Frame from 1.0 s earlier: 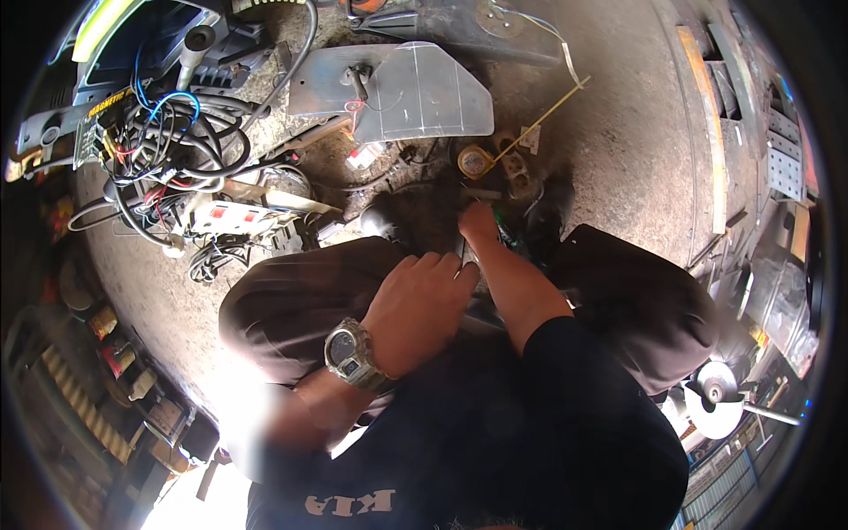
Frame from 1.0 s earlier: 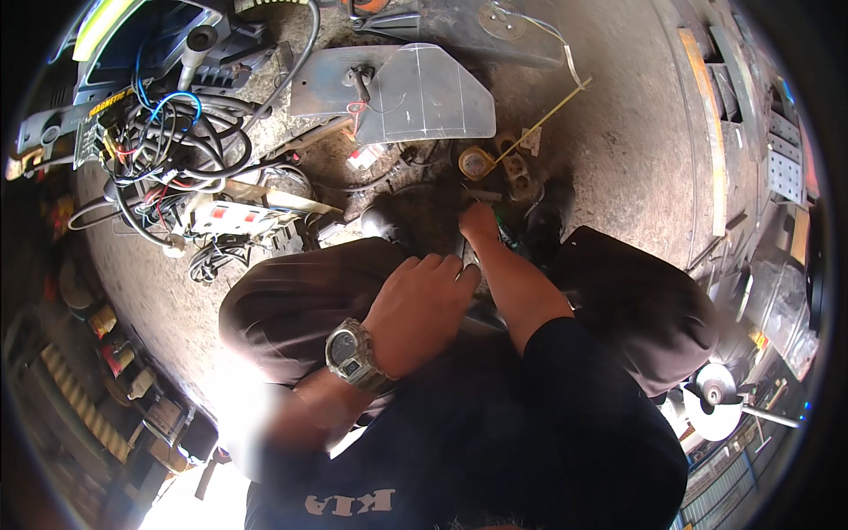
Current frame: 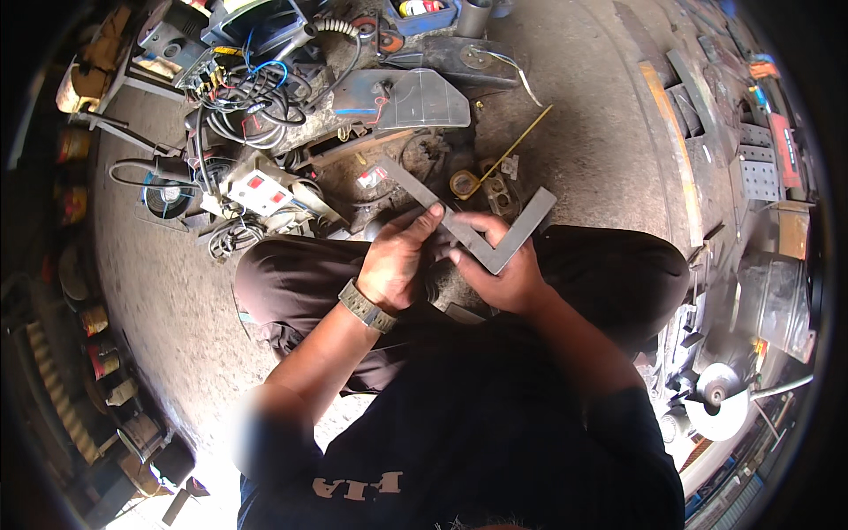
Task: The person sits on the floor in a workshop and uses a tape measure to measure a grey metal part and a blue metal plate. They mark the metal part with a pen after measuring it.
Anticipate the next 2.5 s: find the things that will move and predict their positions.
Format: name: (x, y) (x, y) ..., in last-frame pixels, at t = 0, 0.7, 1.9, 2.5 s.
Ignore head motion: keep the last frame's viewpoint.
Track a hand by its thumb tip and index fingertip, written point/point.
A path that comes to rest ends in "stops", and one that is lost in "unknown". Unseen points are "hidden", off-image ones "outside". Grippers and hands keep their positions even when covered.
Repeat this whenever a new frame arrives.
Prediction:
L-shaped steel try square: (466, 236) (431, 144) (433, 125) (436, 125)
grey angular metal plate: (424, 101) (424, 101) (457, 111) (462, 109)
left hand: (431, 201)/(452, 221) (382, 124)/(387, 122) (427, 144)/(428, 129) (440, 127)/(442, 116)
right hand: (457, 256)/(458, 219) (458, 178)/(454, 183) (468, 141)/(466, 133) (478, 141)/(474, 130)

